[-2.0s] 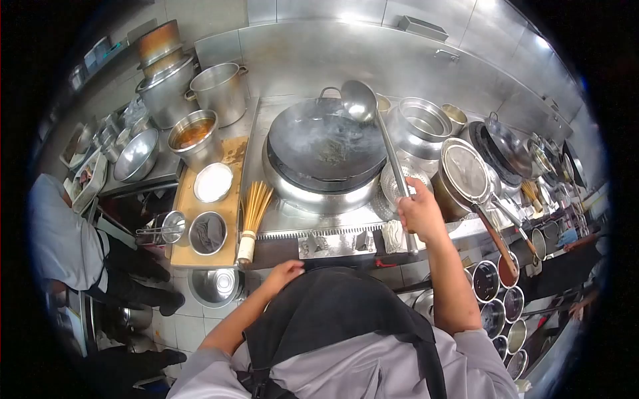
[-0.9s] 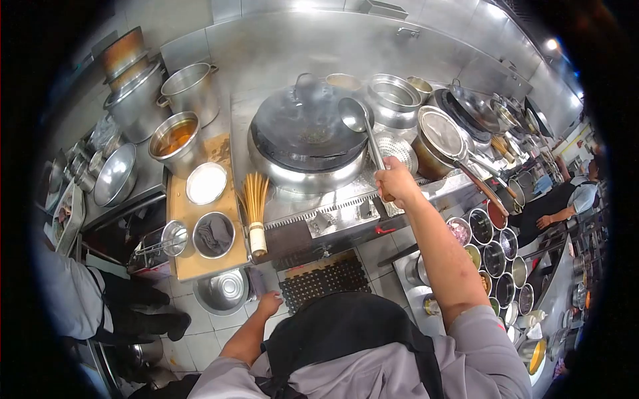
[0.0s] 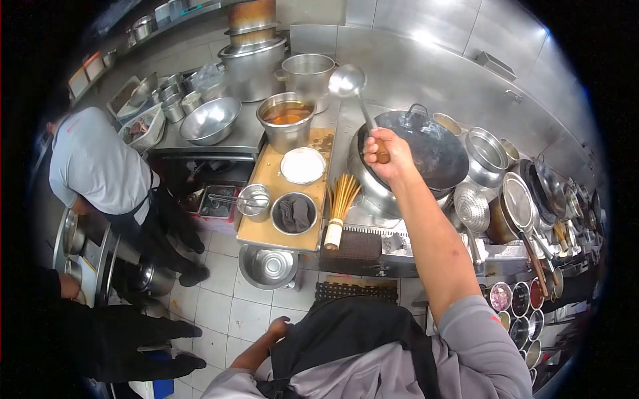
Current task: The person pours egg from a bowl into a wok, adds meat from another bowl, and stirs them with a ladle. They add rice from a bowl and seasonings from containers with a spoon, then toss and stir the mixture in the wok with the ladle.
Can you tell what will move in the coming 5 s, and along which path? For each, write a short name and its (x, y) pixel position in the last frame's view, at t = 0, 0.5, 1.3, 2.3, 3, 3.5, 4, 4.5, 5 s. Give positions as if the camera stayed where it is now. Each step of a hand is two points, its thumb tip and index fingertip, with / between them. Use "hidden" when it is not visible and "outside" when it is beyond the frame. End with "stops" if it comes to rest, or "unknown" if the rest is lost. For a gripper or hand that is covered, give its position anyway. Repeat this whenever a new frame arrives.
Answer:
long steel ladle with wooden handle: (363, 108) (478, 193) hidden hidden hidden hidden hidden hidden hidden
left hand: (292, 325)/(288, 320) (291, 336)/(287, 328) (452, 387)/(452, 384) outside outside outside outside outside (519, 397)/(519, 396)
right hand: (375, 131)/(377, 133) (474, 235)/(483, 218) unknown

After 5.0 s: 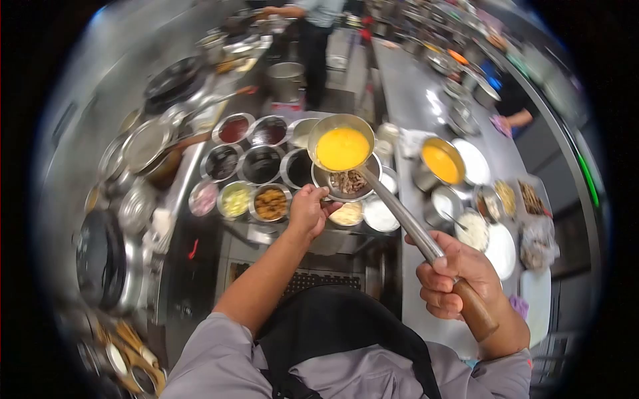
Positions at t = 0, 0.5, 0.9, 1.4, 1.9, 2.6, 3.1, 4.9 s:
long steel ladle with wooden handle: (389, 201) (78, 280) (83, 267) (87, 251) (92, 260) (93, 261) (100, 260) (100, 260)
steel bowl for diced meat: (345, 180) (86, 294) (94, 332) (93, 323) (86, 316) (89, 326) (95, 322) (86, 313)
left hand: (326, 188)/(322, 190) (119, 285)/(118, 288) (120, 344)/(121, 347) (115, 342)/(115, 342) (104, 334)/(106, 336) (108, 343)/(110, 345) (113, 344)/(114, 346) (100, 333)/(101, 335)
right hand: (440, 262)/(421, 240) (94, 262)/(90, 278) (90, 269)/(92, 271) (105, 256)/(101, 247) (107, 264)/(108, 258) (110, 263)/(107, 256) (207, 247)/(204, 244) (155, 246)/(161, 243)

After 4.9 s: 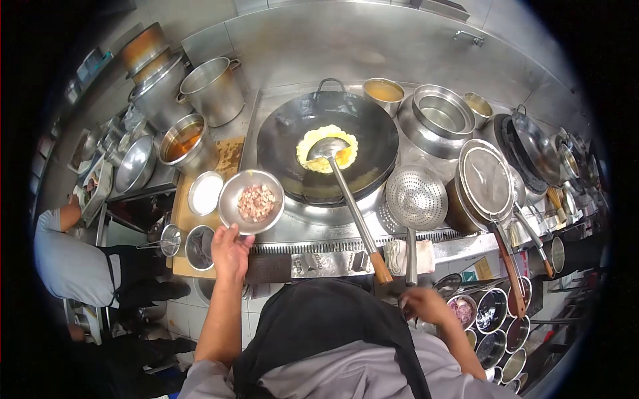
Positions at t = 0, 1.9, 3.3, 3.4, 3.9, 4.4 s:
long steel ladle with wooden handle: (349, 199) (371, 157) (352, 205) (350, 191) (354, 188) (335, 169)
steel bowl for diced meat: (252, 201) outside hidden hidden hidden hidden
left hand: (234, 224)/(232, 226) outside (329, 214)/(314, 218) (330, 224)/(316, 229) (328, 241)/(315, 244) (320, 215)/(314, 203)
right hand: (403, 295)/(405, 291) (423, 179)/(411, 159) (400, 268)/(397, 241) (381, 253)/(382, 226) (381, 247)/(383, 219) (351, 206)/(355, 195)

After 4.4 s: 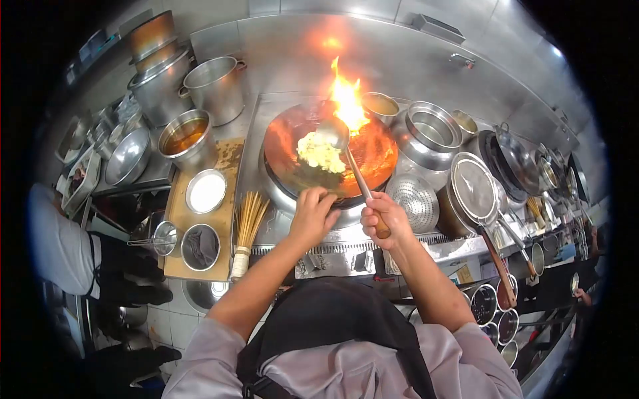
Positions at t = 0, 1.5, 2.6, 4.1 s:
long steel ladle with wooden handle: (355, 170) (388, 207) (377, 183) (353, 172)
large black wok: (330, 150) (338, 165) (331, 152) (328, 151)
left hand: (339, 212)/(334, 200) (355, 241)/(336, 247) (342, 205)/(331, 203) (298, 301)/(307, 287)
right hand: (368, 203)/(369, 194) (431, 268)/(428, 241) (373, 222)/(381, 206) (368, 201)/(367, 193)

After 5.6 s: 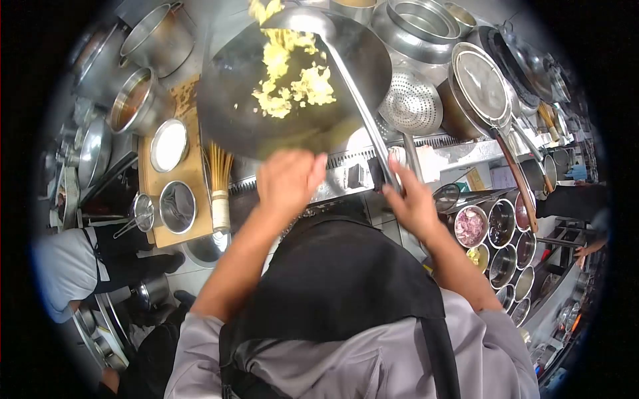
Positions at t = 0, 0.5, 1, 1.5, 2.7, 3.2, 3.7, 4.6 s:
long steel ladle with wooden handle: (354, 95) (443, 134) (422, 179) stops
large black wok: (294, 85) (287, 62) (338, 164) (361, 236) (391, 238) stops
light purple cloth: hidden hidden hidden hidden (363, 361) (389, 384) (371, 391) hidden
left hand: (325, 160)/(306, 172) (316, 108)/(300, 115) (339, 212)/(317, 215) (348, 258)/(340, 253) (396, 313)/(395, 306) (365, 355)/(375, 354) (372, 398)/(373, 398) (372, 375)/(371, 375)
right hand: (388, 190)/(392, 158) (438, 212)/(451, 188) (413, 260)/(427, 245) (357, 380)/(345, 377) (367, 365)/(368, 363) outside (368, 395)/(378, 393) (360, 394)/(360, 393)

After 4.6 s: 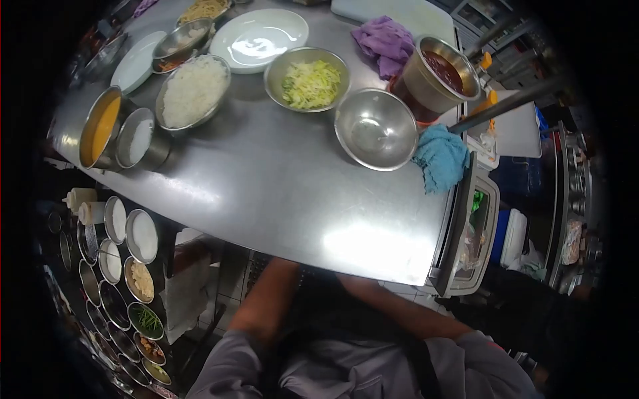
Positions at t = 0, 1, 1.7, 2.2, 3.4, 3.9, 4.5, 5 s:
steel bowl of white rice: (193, 92) (236, 153) (160, 380) (143, 371) (116, 317) (125, 337) (128, 340) (125, 320)
small metal seasoning spoon: hidden (109, 259) (109, 259) (100, 261) (88, 232) (118, 219) (117, 220) (88, 257)
left hand: (312, 231)/(315, 223) (230, 373)/(227, 367) outside (166, 398)/outside (129, 350)/(129, 355) (141, 370)/(140, 371) (144, 372)/(143, 374) (138, 355)/(138, 359)
right hand: (338, 276)/(341, 262) (274, 175)/(267, 162) (113, 285)/(113, 270) (91, 255)/(94, 255) (78, 216)/(82, 220) (110, 199)/(113, 201) (110, 202)/(112, 204) (77, 241)/(81, 244)

